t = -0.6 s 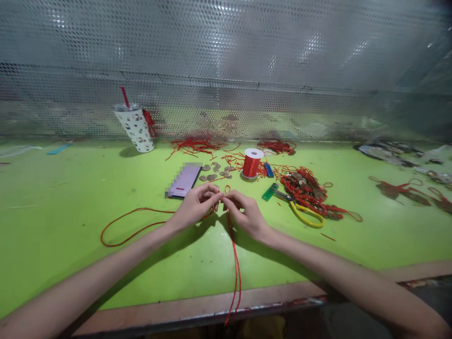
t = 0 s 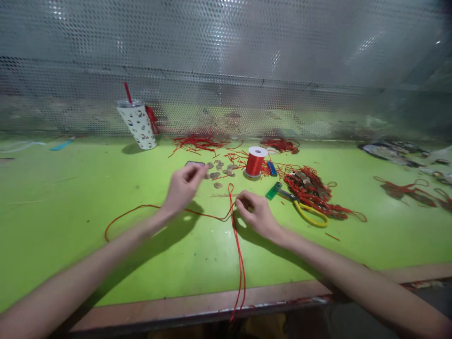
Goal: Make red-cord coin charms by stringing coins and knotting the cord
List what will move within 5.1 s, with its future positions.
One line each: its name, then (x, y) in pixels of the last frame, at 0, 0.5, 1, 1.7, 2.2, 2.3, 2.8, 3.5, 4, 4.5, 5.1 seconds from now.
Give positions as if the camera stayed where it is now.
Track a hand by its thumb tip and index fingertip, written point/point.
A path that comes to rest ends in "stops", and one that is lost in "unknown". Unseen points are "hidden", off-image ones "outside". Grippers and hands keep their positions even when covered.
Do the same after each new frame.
long red cord: (145, 205) (143, 206) (145, 205) (149, 205) (150, 205) (150, 206) (150, 205) (153, 212) (157, 211) (161, 211) (213, 202)
folded red cord with loop: (239, 249) (240, 251) (241, 264) (241, 248) stops
left hand: (206, 166)/(202, 176) (229, 197)/(226, 207) (221, 212)/(221, 215) (227, 219)/(227, 222) (235, 217)/(233, 215) (239, 220)/(233, 214) (240, 223)/(232, 215) (240, 223)/(232, 210) (247, 193)/(248, 192) (257, 197)/(256, 193) (175, 202)/(177, 199)
right hand: (238, 203)/(239, 208) (232, 198)/(232, 205) (234, 232)/(235, 237) (241, 224)/(244, 233) (239, 216)/(243, 224) (243, 202)/(244, 206) (270, 178)/(264, 178) (262, 199)/(264, 203) (254, 203)/(251, 202) (255, 201)/(254, 204) (286, 203)/(289, 207)

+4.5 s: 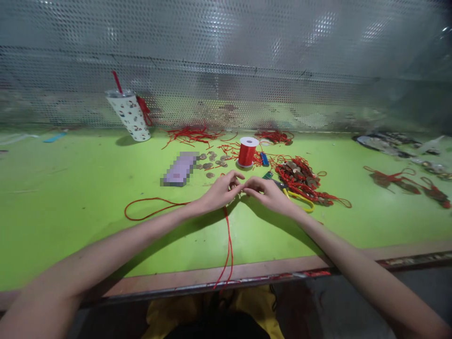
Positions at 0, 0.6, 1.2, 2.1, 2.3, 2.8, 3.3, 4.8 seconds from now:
long red cord: (152, 199) (204, 190) (210, 199) (238, 197) (240, 197) (241, 206) (243, 208) (236, 200)
left hand: (245, 186)/(245, 182) (166, 191)/(169, 189) (191, 204)/(192, 201) (221, 202)/(223, 201) (220, 202)/(227, 204) (225, 203)/(230, 206) (223, 201)/(228, 207) (215, 202)/(212, 205)
right hand: (243, 190)/(244, 193) (273, 191)/(277, 195) (292, 199)/(290, 197) (250, 177)/(253, 174) (249, 179)/(255, 176) (236, 188)/(235, 191) (241, 189)/(238, 193) (248, 201)/(248, 199)

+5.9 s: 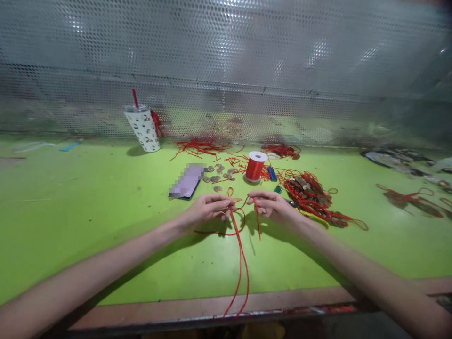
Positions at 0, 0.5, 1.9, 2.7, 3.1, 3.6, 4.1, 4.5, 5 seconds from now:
long red cord: (240, 209) (220, 234) (196, 206) (205, 235) (195, 206) (210, 234) (222, 233) (220, 231) (190, 207)
left hand: (235, 206)/(233, 207) (240, 191)/(236, 191) (192, 193)/(182, 184) (194, 202)/(178, 168) (189, 193)/(184, 177) (212, 192)/(210, 179) (242, 204)/(245, 204) (245, 179)/(243, 181) (248, 232)/(240, 203)
right hand: (252, 205)/(247, 201) (244, 191)/(244, 195) (228, 206)/(233, 229) (225, 208)/(233, 232) (226, 208)/(233, 231) (226, 206)/(227, 224) (234, 211)/(239, 222) (233, 205)/(231, 213) (233, 210)/(238, 221)

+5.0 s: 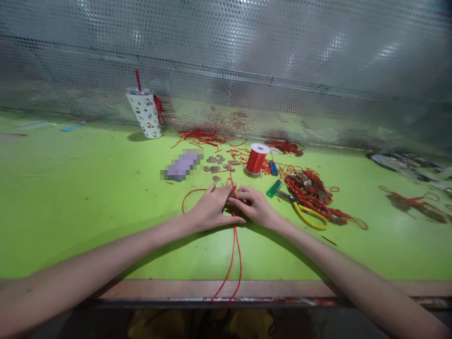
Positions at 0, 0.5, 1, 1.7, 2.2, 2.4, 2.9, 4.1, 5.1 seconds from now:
long red cord: (187, 194) (244, 193) (241, 197) (237, 190) (237, 198) (237, 197) (237, 193) (235, 207) (251, 241)
left hand: (244, 223)/(237, 194) (243, 227)/(239, 190) (244, 228)/(237, 193) (242, 230)/(245, 201) (242, 230)/(246, 204) (242, 230)/(244, 205) (241, 229)/(244, 204) (237, 224)/(241, 209) (227, 224)/(231, 219)
right hand: (230, 200)/(234, 212) (262, 156)/(254, 166) (246, 202)/(257, 208) (244, 182)/(244, 185) (244, 203)/(242, 202) (245, 197)/(243, 201) (241, 190)/(243, 199) (244, 208)/(234, 194) (243, 201)/(242, 205)

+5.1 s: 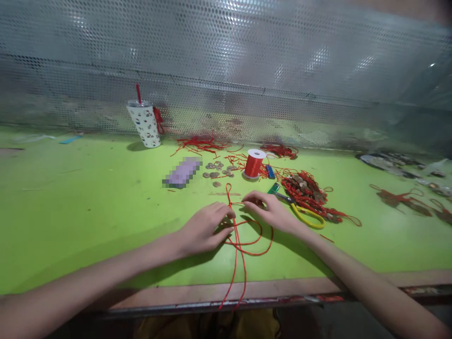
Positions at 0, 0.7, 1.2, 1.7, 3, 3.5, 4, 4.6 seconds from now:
long red cord: (254, 243) (252, 245) (225, 211) (219, 213) (254, 226) (250, 221) (250, 223) (252, 236)
left hand: (230, 227)/(233, 223) (235, 224)/(233, 227) (220, 228)/(207, 242) (202, 226)/(196, 228) (227, 197)/(228, 199) (230, 199)/(230, 196) (230, 195)/(225, 194) (238, 199)/(233, 201)
right hand: (244, 205)/(243, 209) (241, 219)/(232, 218) (241, 215)/(234, 217) (239, 218)/(232, 216) (232, 191)/(237, 201) (227, 196)/(238, 206) (228, 191)/(234, 202) (236, 196)/(234, 197)

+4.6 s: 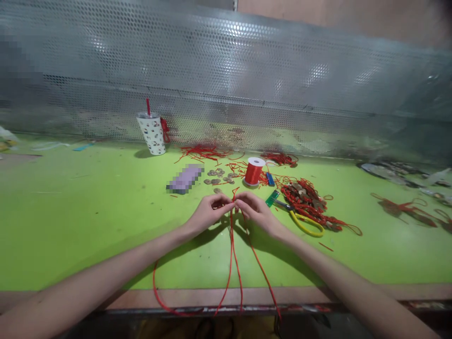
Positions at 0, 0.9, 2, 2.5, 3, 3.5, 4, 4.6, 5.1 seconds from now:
long red cord: (251, 242) (252, 245) (252, 227) (255, 249) (262, 246) stops
right hand: (235, 202)/(234, 203) (227, 220)/(232, 225) (236, 201)/(240, 210) (234, 205)/(239, 215) (232, 203)/(234, 211) (230, 204)/(229, 206) (229, 208)/(231, 211) (233, 203)/(234, 206) (235, 200)/(237, 204)

